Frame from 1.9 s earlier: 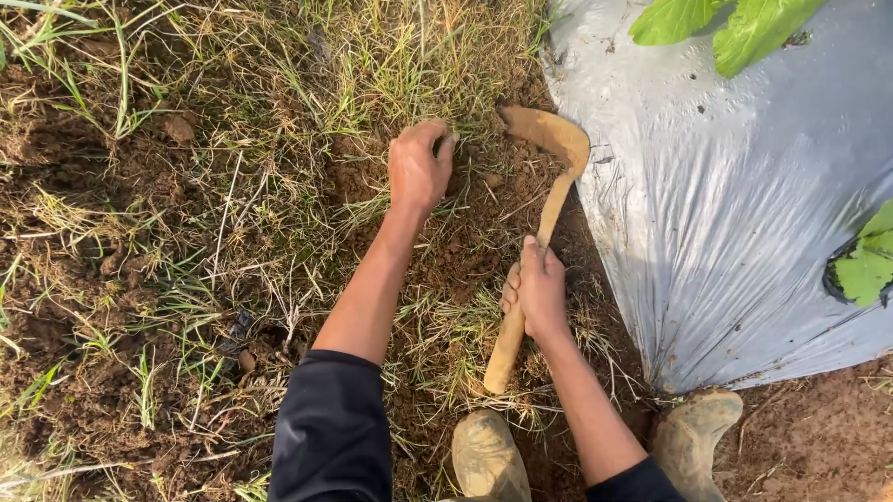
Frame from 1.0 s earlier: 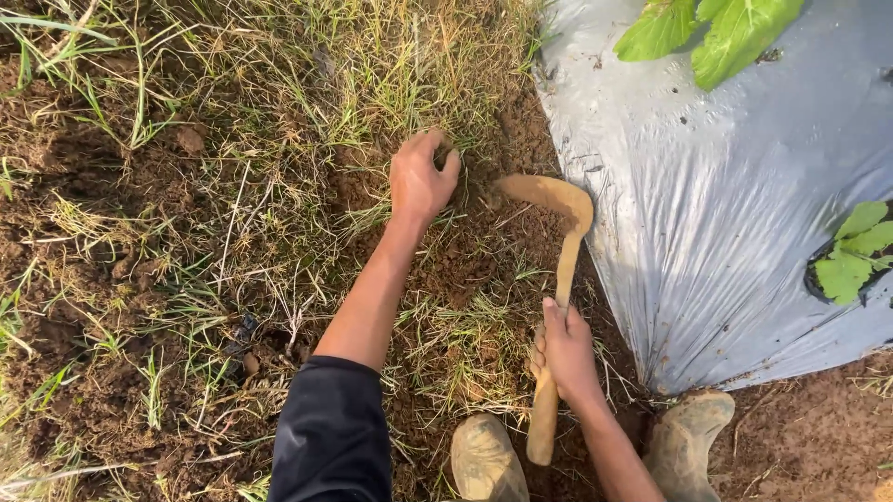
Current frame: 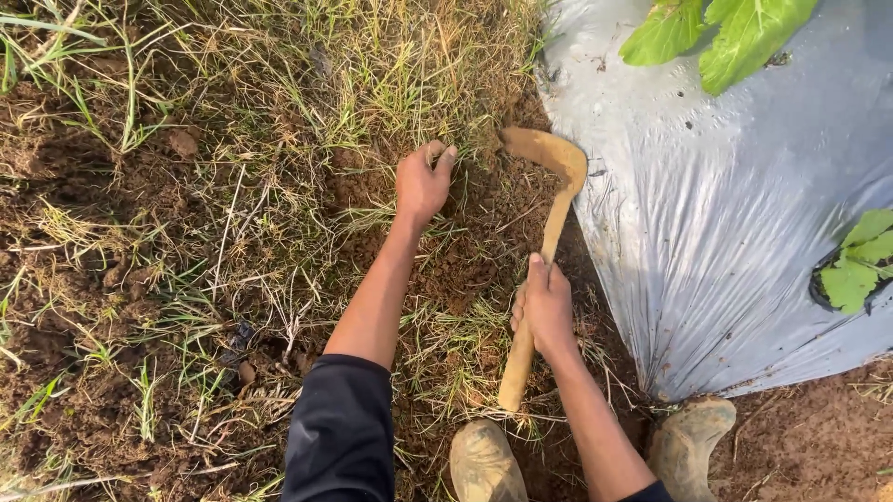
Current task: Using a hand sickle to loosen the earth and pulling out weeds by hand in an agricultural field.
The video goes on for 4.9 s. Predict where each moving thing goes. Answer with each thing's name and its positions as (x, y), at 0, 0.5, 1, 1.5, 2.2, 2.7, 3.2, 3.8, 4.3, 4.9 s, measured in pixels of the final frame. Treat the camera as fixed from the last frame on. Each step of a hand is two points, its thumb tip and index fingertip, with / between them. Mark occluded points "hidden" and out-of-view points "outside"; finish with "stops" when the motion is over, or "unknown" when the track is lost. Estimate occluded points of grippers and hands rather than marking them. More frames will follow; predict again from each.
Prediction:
hand sickle with wooden handle: (553, 231) (545, 213) (550, 241) (592, 239) (535, 268) (593, 202) (587, 298) (599, 291) (639, 223) (604, 254)
tuft of grassy weeds: (446, 145) (448, 148) (446, 150) (445, 179) (439, 229) (497, 255) (461, 257) (461, 286) hidden hidden
left hand: (454, 154)/(455, 166) (458, 161)/(456, 168) (459, 168)/(456, 180) (456, 201)/(447, 211) (415, 201)/(406, 189) (500, 266)/(504, 259) (462, 239)/(446, 208) (494, 299)/(490, 279) (541, 200)/(507, 163) (492, 187)/(493, 183)
right hand: (538, 255)/(517, 272) (531, 236)/(517, 260) (538, 264)/(523, 289) (576, 264)/(555, 300) (531, 286)/(528, 312) (584, 223)/(569, 253) (594, 337)/(593, 343) (589, 321)/(583, 341) (618, 260)/(607, 278) (589, 285)/(580, 296)

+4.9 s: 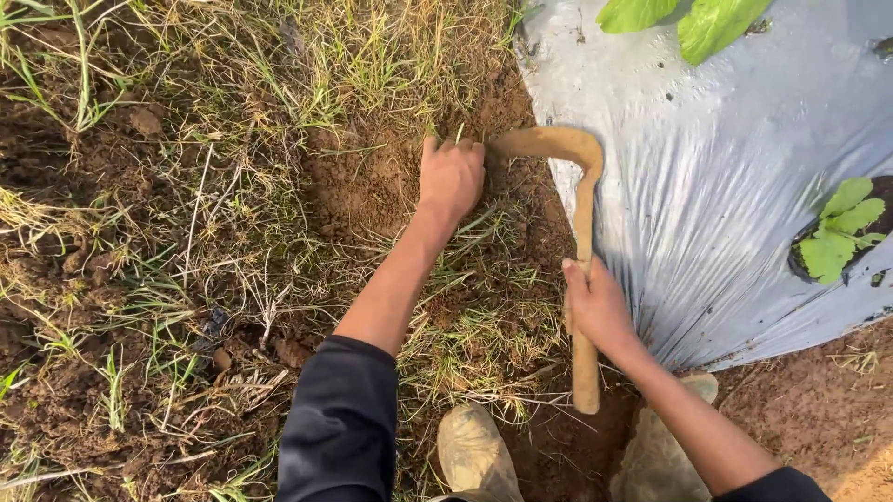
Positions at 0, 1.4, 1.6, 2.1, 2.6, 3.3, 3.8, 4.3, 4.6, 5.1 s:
hand sickle with wooden handle: (583, 234) (522, 166) (519, 166) (512, 156) (529, 171) (553, 141) (564, 154) (535, 118) (506, 155) (513, 171)
tuft of grassy weeds: hidden (406, 79) (404, 83) (396, 115) stops
left hand: (472, 169)/(473, 165) (439, 123)/(418, 57) (430, 117)/(409, 89) (407, 130)/(411, 134) (402, 123)/(407, 134) (399, 124)/(407, 133) (400, 124)/(406, 132) (401, 124)/(405, 134) (404, 126)/(406, 137) (405, 130)/(406, 144)
right hand: (569, 266)/(560, 278) (502, 186)/(495, 186) (502, 191)/(485, 208) (496, 176)/(485, 196) (514, 198)/(501, 215) (532, 178)/(519, 190) (528, 185)/(512, 193) (517, 143)/(498, 182) (495, 184)/(481, 201) (499, 200)/(488, 210)

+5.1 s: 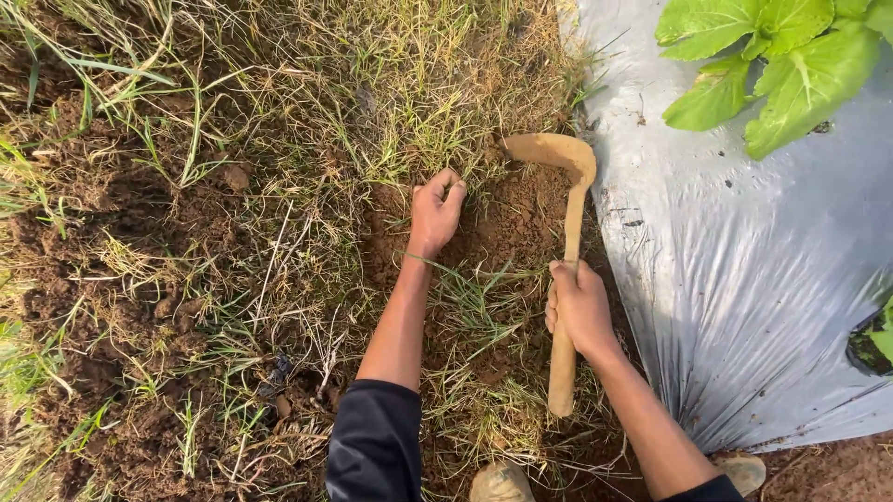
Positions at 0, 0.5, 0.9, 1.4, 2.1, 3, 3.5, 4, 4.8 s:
hand sickle with wooden handle: (572, 237) (573, 218) (576, 234) (561, 212) (571, 231) (597, 237) (568, 254) (572, 275) (594, 226)
tuft of grassy weeds: (458, 170) (458, 174) (468, 182) (464, 199) (469, 258) (490, 312) (490, 312) (490, 312) hidden
left hand: (463, 186)/(462, 198) (465, 190)/(462, 203) (475, 199)/(470, 210) (467, 216)/(465, 229) (468, 267)/(469, 278) (477, 278)/(472, 271) (476, 273)/(472, 273) (479, 269)/(478, 271) (429, 238)/(419, 240)
right hand: (558, 264)/(544, 272) (560, 239)/(548, 261) (565, 254)/(557, 278) (550, 232)/(544, 256) (559, 252)/(555, 275) (584, 261)/(572, 295) (554, 274)/(551, 299) (559, 292)/(552, 317) (574, 251)/(564, 276)

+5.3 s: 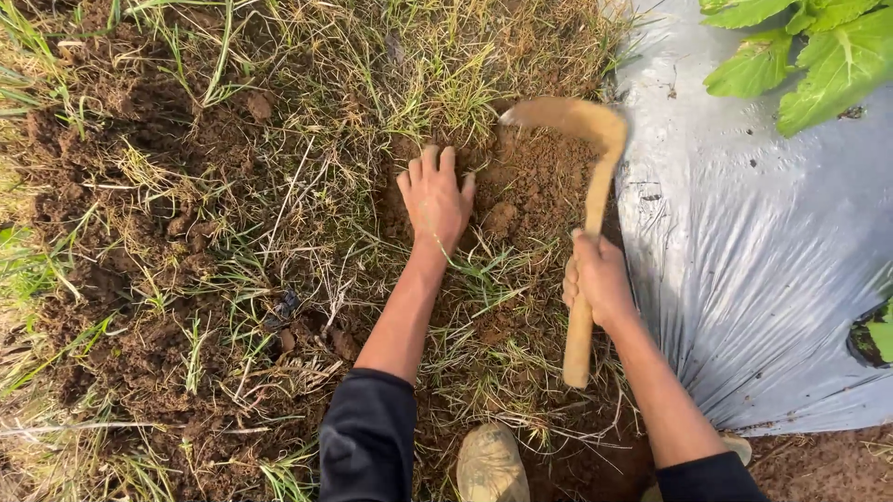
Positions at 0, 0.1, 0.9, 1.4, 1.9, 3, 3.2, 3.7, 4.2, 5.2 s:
hand sickle with wooden handle: (594, 208) (582, 234) (596, 196) (579, 215) (649, 207) (601, 135) (631, 92) (640, 104) (638, 120) (574, 184)
tuft of grassy weeds: hidden hidden hidden hidden hidden (466, 63) (438, 84) (438, 113) (430, 117) (445, 123)
left hand: (468, 178)/(450, 155) (456, 175)/(444, 164) (498, 237)/(505, 227) (478, 234)/(481, 228) (486, 193)/(493, 186) (503, 90)/(475, 74) (463, 109)/(449, 116) (461, 127)/(464, 149) (460, 129)/(466, 150) (462, 137)/(469, 162)
right hand: (579, 236)/(567, 253) (571, 252)/(560, 274) (581, 219)/(571, 244) (564, 242)/(552, 253) (627, 239)/(643, 248) (585, 173)/(578, 183) (600, 128)/(593, 157) (608, 138)/(594, 159) (601, 150)/(582, 186) (564, 217)/(551, 233)

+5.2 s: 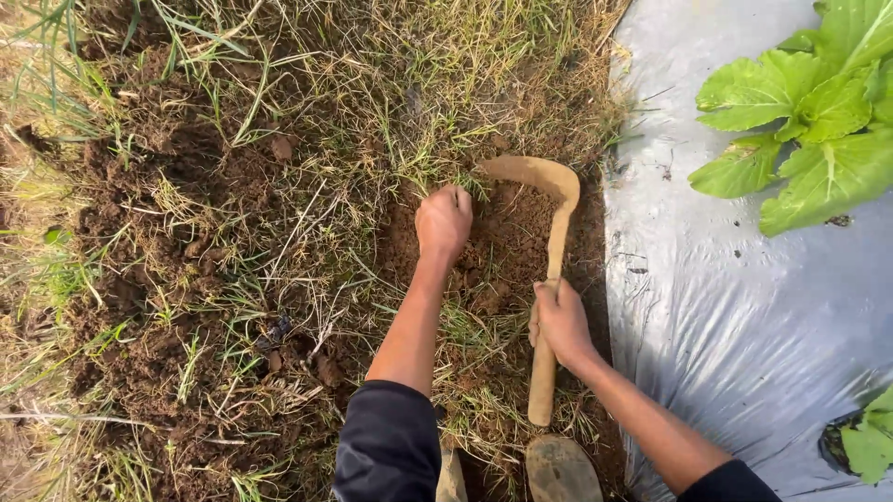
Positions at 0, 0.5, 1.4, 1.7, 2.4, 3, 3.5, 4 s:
hand sickle with wooden handle: (555, 254) (562, 276) (572, 239) (566, 239) (566, 254) (505, 223) (518, 228) (525, 241)
tuft of grassy weeds: (446, 179) (447, 188) (466, 248) (471, 246) hidden hidden hidden hidden
left hand: (460, 193)/(465, 216) (447, 198)/(454, 220) (484, 260)/(472, 274) (487, 259)/(475, 272) (468, 208)/(473, 185) (406, 187)/(402, 197) (408, 191)/(409, 203) (406, 195)/(407, 206)
right hand: (542, 283)/(529, 296) (547, 306)/(537, 320) (559, 263)/(549, 276) (556, 263)/(544, 273) (555, 278)/(543, 293) (498, 248)/(495, 266) (508, 252)/(506, 273) (513, 269)/(507, 292)

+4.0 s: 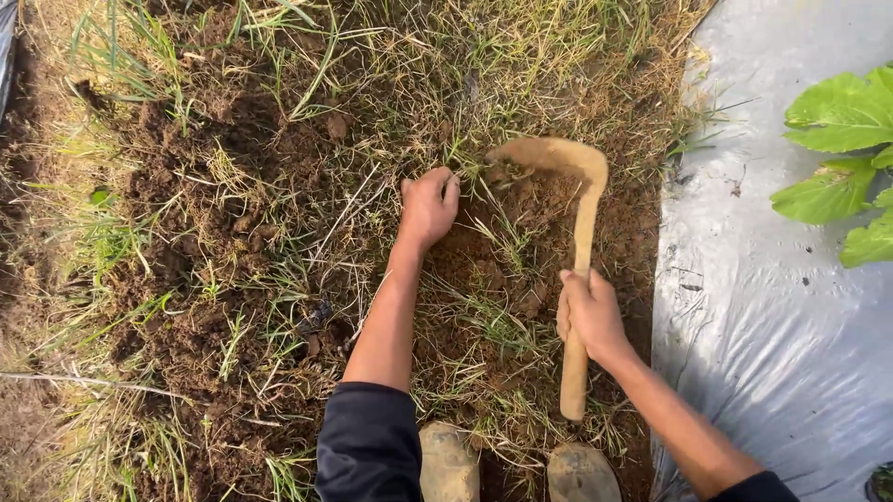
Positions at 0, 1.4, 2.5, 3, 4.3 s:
hand sickle with wooden handle: (583, 244) (592, 199) (609, 221) (628, 274) (601, 207)
tuft of grassy weeds: (459, 169) (455, 182) (511, 291) hidden hidden
left hand: (456, 185)/(455, 196) (461, 201)/(467, 207) (510, 290)/(505, 308) (520, 254)/(507, 228) (502, 243)/(485, 202)
right hand: (567, 272)/(559, 295) (566, 227)/(555, 245) (592, 249)/(581, 260) (618, 300)/(606, 307) (589, 229)/(576, 246)

